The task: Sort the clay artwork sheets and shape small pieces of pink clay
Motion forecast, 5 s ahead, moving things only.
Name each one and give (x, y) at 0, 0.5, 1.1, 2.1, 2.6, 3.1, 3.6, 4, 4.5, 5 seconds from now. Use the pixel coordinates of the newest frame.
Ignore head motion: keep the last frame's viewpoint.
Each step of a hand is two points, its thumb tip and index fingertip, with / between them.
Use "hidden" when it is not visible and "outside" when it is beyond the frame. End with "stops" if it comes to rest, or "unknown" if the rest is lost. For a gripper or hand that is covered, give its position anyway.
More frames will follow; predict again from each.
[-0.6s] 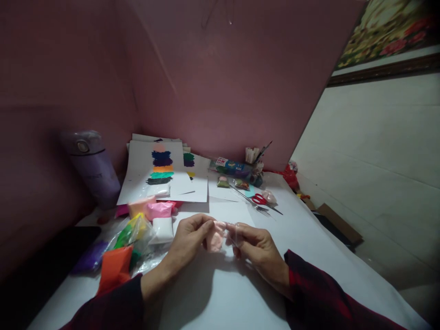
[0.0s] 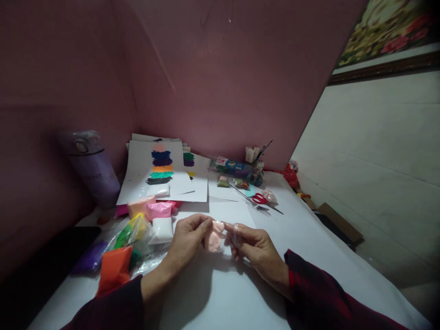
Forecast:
small clear bag of pale pink clay: (217, 237) (218, 243) (232, 242) (230, 236) (232, 236) (230, 237) (230, 242) stops
left hand: (217, 220)/(216, 229) (217, 223)/(216, 230) (222, 243)/(238, 238) (214, 227)/(225, 229) (221, 239)/(234, 228) (226, 241)/(234, 241) (232, 247)/(234, 252) (236, 245)/(240, 250) (234, 250)/(233, 256) (236, 248)/(236, 250)
right hand: (231, 237)/(220, 230) (229, 243)/(219, 239) (232, 236)/(231, 240) (232, 230)/(230, 242) (234, 228)/(233, 253) (235, 226)/(240, 254) (234, 228)/(235, 251) (235, 226)/(236, 246) (234, 229)/(234, 248) (235, 229)/(231, 241)

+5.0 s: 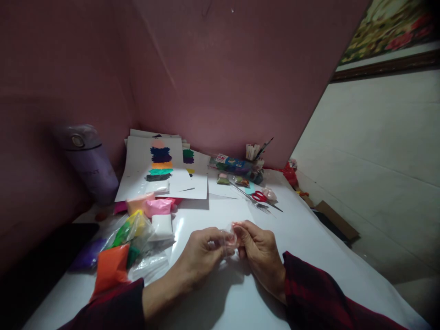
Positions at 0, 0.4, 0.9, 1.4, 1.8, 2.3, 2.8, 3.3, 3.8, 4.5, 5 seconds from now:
left hand: (236, 246)/(236, 248) (234, 247)/(230, 254) (229, 233)/(225, 240) (233, 239)/(231, 247) (235, 237)/(235, 251) (233, 239)/(236, 252) (236, 252)/(236, 258) (238, 243)/(230, 254) (235, 241)/(228, 251) (240, 250)/(229, 259) (230, 234)/(225, 243)
right hand: (235, 227)/(231, 239) (232, 230)/(232, 249) (236, 225)/(232, 240) (235, 227)/(234, 242) (234, 230)/(230, 241) (235, 236)/(228, 241) (232, 238)/(228, 246) (233, 235)/(230, 245) (234, 234)/(228, 241) (233, 235)/(233, 250) (236, 230)/(232, 240)

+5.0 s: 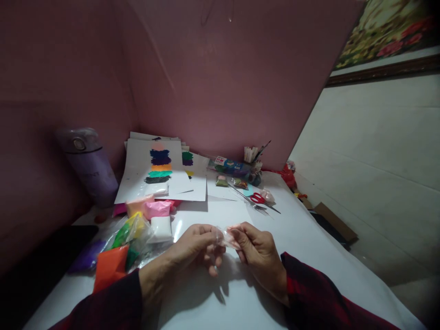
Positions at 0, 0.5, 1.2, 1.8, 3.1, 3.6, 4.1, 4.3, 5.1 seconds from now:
small clear bag of pale pink clay: (229, 237) (231, 231) (232, 239) (231, 236) (237, 229) (228, 239) (231, 244) stops
left hand: (228, 235)/(224, 244) (222, 229)/(220, 229) (232, 245)/(228, 247) (229, 236)/(223, 242) (212, 214)/(211, 215) (211, 214)/(211, 212) (211, 212)/(214, 223) (212, 214)/(213, 219) (214, 215)/(210, 222)
right hand: (234, 231)/(230, 241) (238, 225)/(233, 230) (233, 230)/(228, 238) (234, 226)/(229, 234) (241, 219)/(235, 230) (232, 228)/(230, 234) (238, 223)/(230, 222) (245, 215)/(238, 213) (263, 205)/(250, 208)

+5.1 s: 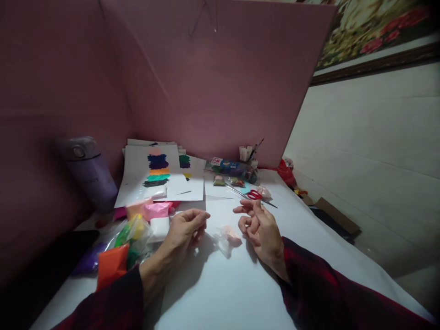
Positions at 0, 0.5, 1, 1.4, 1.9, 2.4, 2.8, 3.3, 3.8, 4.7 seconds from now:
small piece of pale pink clay: hidden hidden (201, 216) hidden hidden hidden (196, 206) stops
left hand: (210, 211)/(207, 218) (210, 212)/(209, 210) (210, 214)/(208, 215) (207, 209)/(209, 217) (208, 211)/(210, 217) (207, 209)/(210, 216) (200, 204)/(204, 207) (198, 204)/(201, 208) (200, 204)/(203, 208) (200, 204)/(205, 210)
right hand: (255, 198)/(244, 203) (254, 198)/(244, 204) (253, 199)/(242, 205) (252, 198)/(242, 206) (252, 199)/(241, 209) (247, 200)/(256, 226) (244, 203)/(254, 227) stops

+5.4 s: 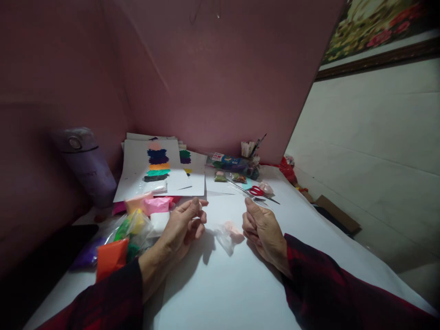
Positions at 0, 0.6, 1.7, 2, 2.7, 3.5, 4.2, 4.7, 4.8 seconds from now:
small clear bag of pale pink clay: (230, 235) (230, 235) (230, 235) (230, 235) (230, 235) (230, 235) (224, 218) (223, 223) (224, 223)
small piece of pale pink clay: (199, 203) (199, 203) (205, 212) (207, 210) (211, 212) hidden hidden hidden hidden
left hand: (201, 200)/(206, 205) (201, 200)/(206, 205) (210, 209)/(210, 208) (211, 206)/(214, 204) (215, 212)/(213, 209) (211, 227)/(215, 227) (217, 218)/(217, 225) (209, 216)/(217, 211) (213, 217)/(218, 212)
right hand: (246, 198)/(257, 224) (248, 198)/(258, 224) (247, 198)/(257, 224) (245, 205)/(254, 233) (244, 208)/(253, 235) (239, 225)/(233, 220) (226, 222)/(225, 217) (231, 212)/(232, 225) (230, 214)/(232, 225)

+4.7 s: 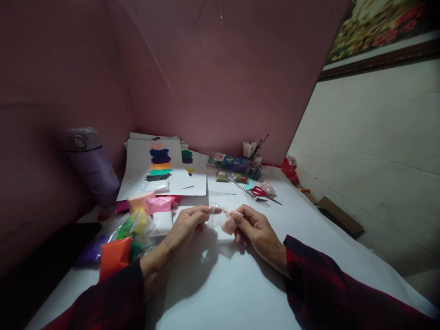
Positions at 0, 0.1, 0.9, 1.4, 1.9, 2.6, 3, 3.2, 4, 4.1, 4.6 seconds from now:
small clear bag of pale pink clay: (225, 223) (226, 223) (224, 226) (224, 230) (225, 232) (228, 228) (228, 230) (228, 234) (232, 217) (233, 217) (236, 213)
left hand: (211, 216)/(220, 211) (215, 216)/(220, 212) (217, 222)/(219, 212) (221, 222)/(222, 224) (223, 227)/(224, 222) (221, 220)/(215, 227) (223, 224)/(217, 228) (228, 227)/(218, 232) (208, 203)/(200, 207) (210, 205)/(203, 204) (213, 207)/(210, 204)
right hand: (233, 212)/(235, 225) (232, 213)/(234, 225) (231, 217)/(232, 227) (229, 220)/(232, 231) (228, 221)/(230, 231) (230, 217)/(233, 228) (230, 219)/(232, 229) (228, 223)/(231, 232) (236, 209)/(238, 219) (237, 208)/(239, 218) (241, 205)/(243, 215)

